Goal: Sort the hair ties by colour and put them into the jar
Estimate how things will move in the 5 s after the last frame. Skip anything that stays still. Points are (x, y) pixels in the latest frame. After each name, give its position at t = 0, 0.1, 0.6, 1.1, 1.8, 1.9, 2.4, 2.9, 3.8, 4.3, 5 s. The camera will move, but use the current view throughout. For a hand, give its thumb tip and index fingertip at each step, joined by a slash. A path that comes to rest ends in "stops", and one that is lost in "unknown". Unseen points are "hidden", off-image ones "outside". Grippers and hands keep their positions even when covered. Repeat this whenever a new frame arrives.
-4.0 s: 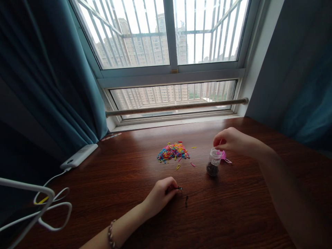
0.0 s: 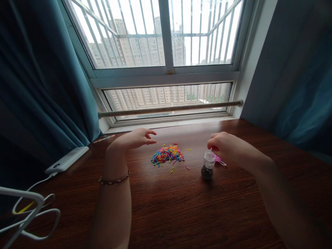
blue hair tie: hidden hidden hidden hidden hidden hidden hidden hidden (176, 170) (165, 185) (163, 221)
left hand: (157, 142)/(157, 136) (158, 143)/(158, 136) (165, 149)/(165, 149) (162, 166)/(166, 167) (154, 160)/(155, 157) (155, 160)/(156, 158) (154, 158)/(154, 159) (154, 157)/(154, 158) (154, 157)/(154, 158) (154, 158)/(154, 157) (155, 159)/(156, 159)
right hand: (215, 150)/(216, 155) (206, 154)/(208, 159) (171, 179)/(170, 173) (173, 175)/(168, 175) (174, 173)/(176, 163) (174, 174)/(175, 163) (177, 169)/(173, 160) (178, 166)/(175, 158) (179, 164)/(175, 158) (165, 187)/(164, 189) (172, 173)/(164, 167)

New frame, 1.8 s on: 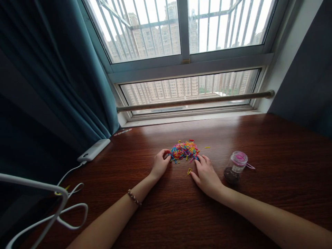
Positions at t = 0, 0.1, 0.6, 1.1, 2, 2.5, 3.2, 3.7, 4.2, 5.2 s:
blue hair tie: hidden hidden hidden hidden (195, 168) (184, 185) (185, 222) stops
blue hair tie: hidden hidden hidden hidden hidden hidden (173, 154) (193, 187) (192, 222) (192, 222)
blue hair tie: hidden hidden hidden hidden hidden hidden hidden (196, 167) (194, 176) (186, 202)
left hand: (171, 156)/(172, 153) (171, 156)/(173, 154) (171, 154)/(171, 155) (171, 153)/(171, 154) (171, 153)/(171, 154) (171, 154)/(170, 153) (172, 155)/(173, 155) (191, 190)/(193, 188) (175, 164)/(174, 165) (163, 159)/(166, 157)
right hand: (193, 171)/(194, 161) (193, 172)/(193, 161) (196, 167)/(191, 158) (198, 165)/(194, 156) (199, 163)/(194, 156) (186, 187)/(185, 189) (192, 173)/(183, 165) (199, 166)/(194, 161) (188, 196)/(180, 191) (196, 167)/(191, 158)

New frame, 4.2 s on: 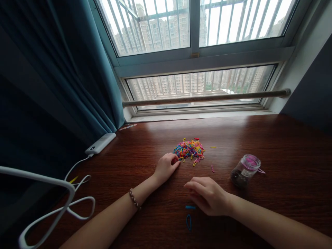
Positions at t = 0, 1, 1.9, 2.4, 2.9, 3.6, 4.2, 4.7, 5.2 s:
blue hair tie: (198, 176) (190, 203) stops
blue hair tie: hidden hidden hidden (201, 159) (191, 190) (187, 202) stops
blue hair tie: hidden hidden hidden (174, 152) (172, 151) (190, 181) (185, 188) stops
blue hair tie: hidden hidden hidden hidden hidden hidden hidden (200, 158) (195, 198)
left hand: (180, 162)/(178, 163) (168, 156)/(170, 154) (171, 153)/(171, 152) (172, 153)/(173, 153) (170, 151)/(170, 151) (186, 177)/(187, 179) (171, 154)/(175, 154) stops
right hand: (193, 196)/(186, 191) (201, 166)/(196, 157) (205, 160)/(202, 153) (202, 160)/(201, 155) (192, 185)/(193, 186) (198, 167)/(195, 170) (198, 165)/(198, 153) (202, 158)/(201, 158) (199, 165)/(194, 174)

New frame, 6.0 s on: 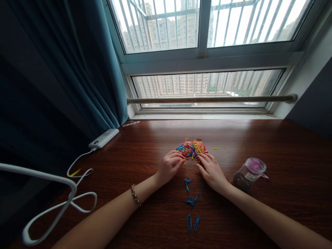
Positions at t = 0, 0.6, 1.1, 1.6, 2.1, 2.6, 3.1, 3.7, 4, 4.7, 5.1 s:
blue hair tie: (187, 187) (187, 187) (187, 187) (187, 187) (187, 187) (187, 187) (187, 187) (187, 187) (187, 187) (187, 187) (188, 197)
blue hair tie: (187, 181) (187, 181) (187, 181) (187, 181) (187, 181) (187, 181) (187, 181) (187, 181) (187, 181) (187, 181) (191, 197)
blue hair tie: hidden (199, 159) (197, 191) (197, 191) (197, 191) (197, 191) (197, 191) (197, 191) (197, 191) (194, 192) (193, 197)
blue hair tie: hidden hidden hidden hidden hidden hidden (193, 161) (192, 161) (192, 161) (188, 181) hidden
left hand: (184, 161)/(186, 164) (176, 156)/(182, 154) (176, 156)/(182, 153) (177, 156)/(180, 153) (176, 156)/(177, 154) (177, 157)/(175, 156) (177, 156)/(175, 154) (179, 155)/(180, 154) (190, 178)/(190, 178) (177, 157)/(179, 155) (176, 157)/(177, 156)
right hand: (198, 165)/(196, 156) (204, 161)/(199, 160) (198, 181)/(192, 183) (199, 173)/(194, 178) (195, 170)/(192, 159) (198, 166)/(196, 157) (205, 159)/(201, 153) (198, 169)/(192, 162) (198, 168)/(191, 163) (197, 186)/(188, 187) (195, 187)/(187, 190)

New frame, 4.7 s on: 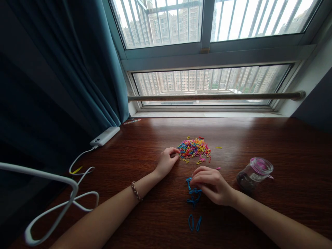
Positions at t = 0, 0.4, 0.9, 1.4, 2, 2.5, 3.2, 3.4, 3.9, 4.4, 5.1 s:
blue hair tie: (189, 187) (191, 197) hidden hidden hidden hidden hidden hidden hidden hidden hidden
blue hair tie: (189, 181) (193, 197) hidden hidden hidden hidden hidden hidden hidden hidden hidden
blue hair tie: hidden hidden (179, 157) (180, 157) (189, 183) stops
left hand: (179, 155)/(180, 153) (177, 155)/(179, 154) (173, 153)/(176, 146) (178, 154)/(178, 156) (189, 171)/(191, 172) (176, 156)/(184, 154) (176, 156)/(183, 153) (175, 153)/(180, 147) (175, 155)/(183, 149) (176, 154)/(183, 148) (177, 156)/(186, 152)
right hand: (200, 186)/(191, 187) (198, 187)/(189, 190) (197, 182)/(190, 184) (197, 180)/(190, 182) (201, 162)/(196, 154) (199, 156)/(195, 149) (204, 152)/(202, 143) (203, 153)/(197, 149) (201, 156)/(193, 155) (203, 154)/(196, 148) (203, 154)/(199, 144)

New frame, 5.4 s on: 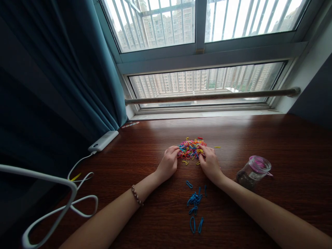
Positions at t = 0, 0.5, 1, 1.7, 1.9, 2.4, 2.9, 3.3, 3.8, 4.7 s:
blue hair tie: (180, 149) (180, 153) (186, 164) (191, 170) (197, 188) (193, 188) (193, 188) (193, 188) hidden hidden
blue hair tie: hidden hidden hidden hidden (199, 149) (193, 156) (195, 196) (194, 196) hidden hidden
blue hair tie: hidden hidden hidden hidden hidden hidden hidden (183, 155) (193, 171) (193, 180)
left hand: (176, 156)/(183, 151) (180, 157)/(179, 157) (185, 167)/(190, 164) (189, 175)/(192, 174) (193, 191)/(199, 189) (178, 156)/(179, 155) (175, 155)/(177, 153) (181, 158)/(183, 154) (191, 173)/(194, 171) (181, 155)/(183, 155)
right hand: (202, 154)/(198, 146) (202, 155)/(201, 141) (199, 157)/(198, 151) (200, 153)/(199, 152) (200, 153)/(198, 152) (196, 161)/(193, 160) (187, 192)/(187, 193) (202, 155)/(199, 148) (199, 157)/(194, 150) (193, 161)/(192, 161)

